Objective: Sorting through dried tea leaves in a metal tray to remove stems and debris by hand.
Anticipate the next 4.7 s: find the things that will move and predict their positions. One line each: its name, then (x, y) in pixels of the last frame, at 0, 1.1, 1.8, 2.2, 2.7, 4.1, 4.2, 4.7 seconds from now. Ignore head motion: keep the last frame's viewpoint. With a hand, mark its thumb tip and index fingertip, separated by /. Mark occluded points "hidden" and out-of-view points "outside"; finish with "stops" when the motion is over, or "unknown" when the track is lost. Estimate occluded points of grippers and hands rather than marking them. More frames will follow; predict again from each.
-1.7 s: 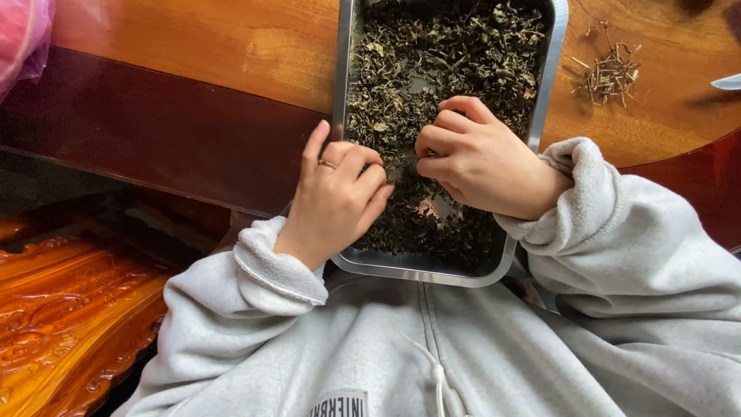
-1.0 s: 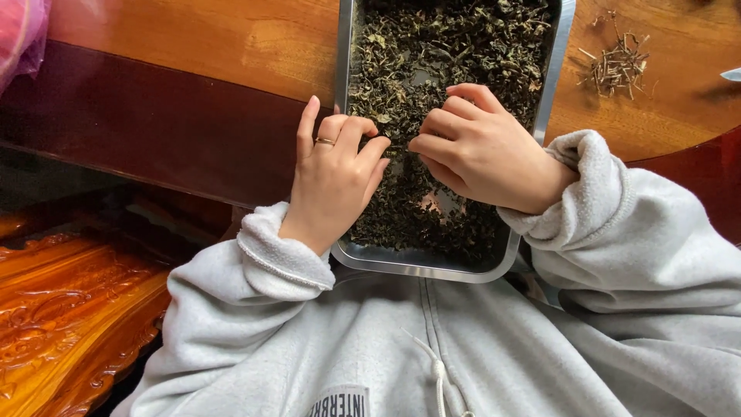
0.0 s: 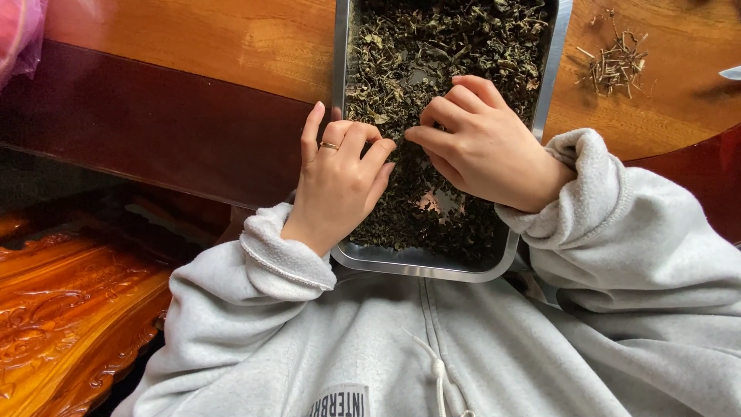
left hand: (391, 162)/(391, 146) (393, 174)/(404, 155) (397, 174)/(405, 155) (394, 174)/(401, 152) (391, 167)/(395, 150) (396, 138)/(400, 146) (401, 131)/(404, 145) (395, 129)/(395, 137)
right hand: (422, 144)/(410, 136) (416, 157)/(424, 154) (426, 148)/(425, 148) (422, 147)/(425, 147) (417, 145)/(416, 143) (429, 134)/(424, 136) (434, 128)/(427, 132) (440, 124)/(429, 131)

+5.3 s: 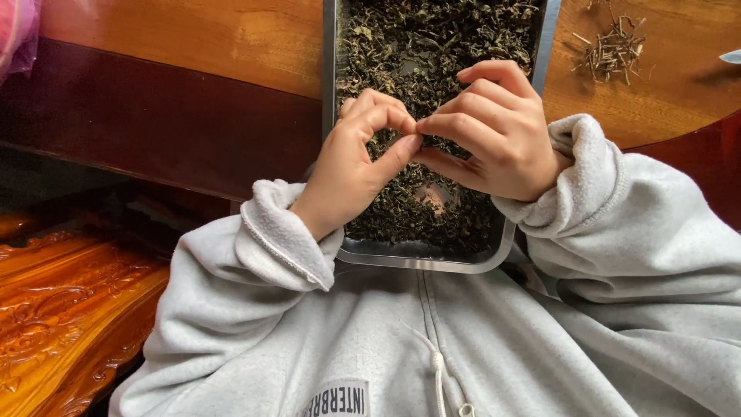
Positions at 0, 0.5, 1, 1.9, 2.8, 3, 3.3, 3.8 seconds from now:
small dried tea stem: hidden hidden hidden (411, 142) (471, 100) (487, 88) hidden hidden
left hand: (417, 137)/(414, 139) (413, 152)/(412, 151) (390, 141)/(417, 136) (401, 133)/(394, 139) (408, 145)/(394, 146) (409, 153)/(419, 140) (421, 169)/(425, 152) (394, 162)/(392, 162)
right hand: (409, 151)/(421, 127) (479, 77)/(471, 77) (460, 80)/(481, 107) (415, 149)/(428, 140) (463, 102)/(478, 105) (493, 83)/(493, 82) (466, 88)/(483, 120) (427, 140)/(451, 149)

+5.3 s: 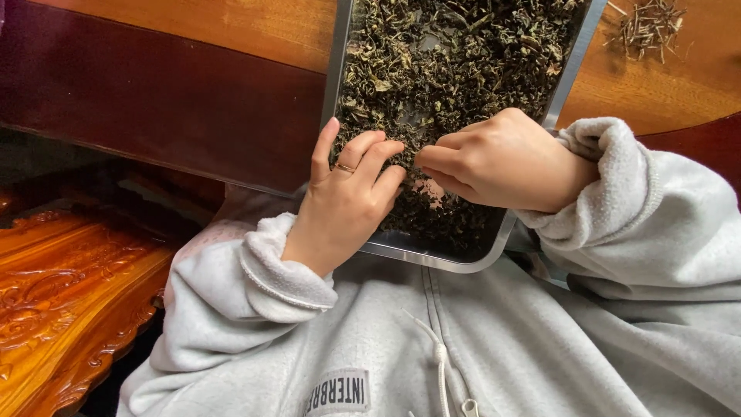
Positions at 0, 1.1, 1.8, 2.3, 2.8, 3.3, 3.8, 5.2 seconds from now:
small dried tea stem: hidden (412, 173) (417, 181) (439, 111) hidden hidden hidden hidden
left hand: (396, 173)/(394, 179) (404, 178)/(404, 175) (406, 180)/(404, 157) (388, 178)/(384, 185) (383, 174)/(387, 184) (387, 177)/(387, 184) (397, 180)/(387, 185) (428, 212)/(439, 207)
right hand: (423, 174)/(445, 167) (418, 182)/(429, 178) (427, 193)/(442, 191) (452, 127)/(486, 148) (442, 126)/(472, 143) (439, 127)/(470, 145) (415, 182)/(433, 182) (442, 133)/(485, 158)

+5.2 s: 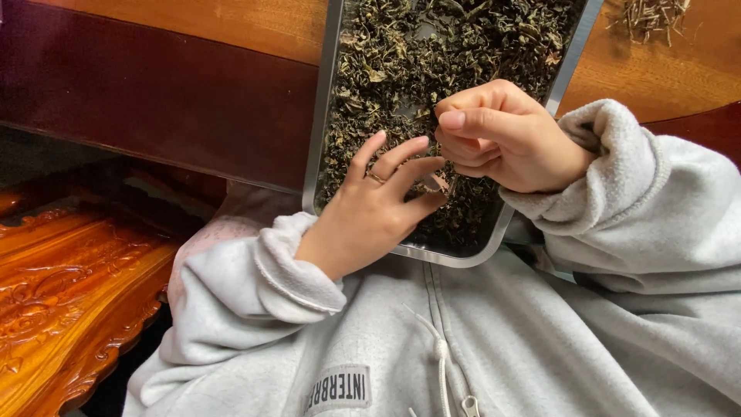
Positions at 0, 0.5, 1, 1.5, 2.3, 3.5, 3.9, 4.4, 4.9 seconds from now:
left hand: (430, 203)/(441, 198) (440, 187)/(444, 194) (430, 186)/(428, 177) (409, 158)/(393, 156) (397, 159)/(391, 167) (387, 162)/(392, 176) (383, 162)/(384, 177) (391, 159)/(384, 162) (383, 154)/(385, 172)
right hand: (442, 121)/(488, 146) (442, 111)/(488, 138) (443, 109)/(490, 132) (414, 159)/(423, 158) (465, 125)/(484, 146) (440, 115)/(480, 135) (438, 116)/(481, 135) (434, 119)/(474, 139) (433, 119)/(472, 140)

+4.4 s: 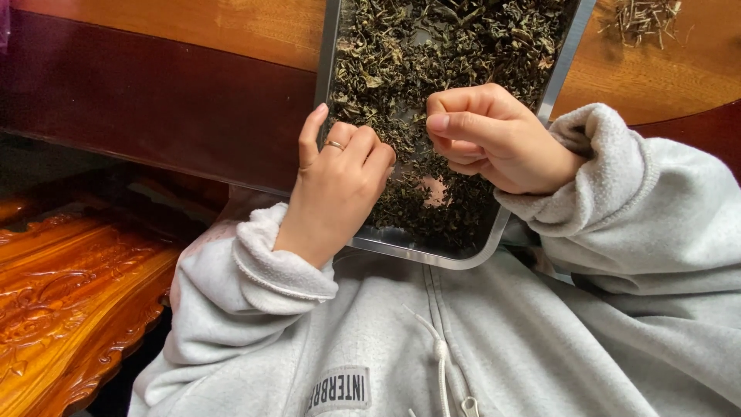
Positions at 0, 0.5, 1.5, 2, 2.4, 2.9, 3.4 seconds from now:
left hand: (389, 162)/(382, 165) (381, 156)/(382, 174) (414, 174)/(393, 180) (380, 165)/(389, 179) (388, 165)/(393, 178) (414, 168)/(402, 180) (410, 163)/(415, 159)
right hand: (429, 122)/(468, 141) (427, 122)/(466, 141) (414, 134)/(434, 174) (435, 95)/(470, 133) (431, 100)/(467, 136) (409, 140)/(436, 171) (457, 85)/(496, 129)

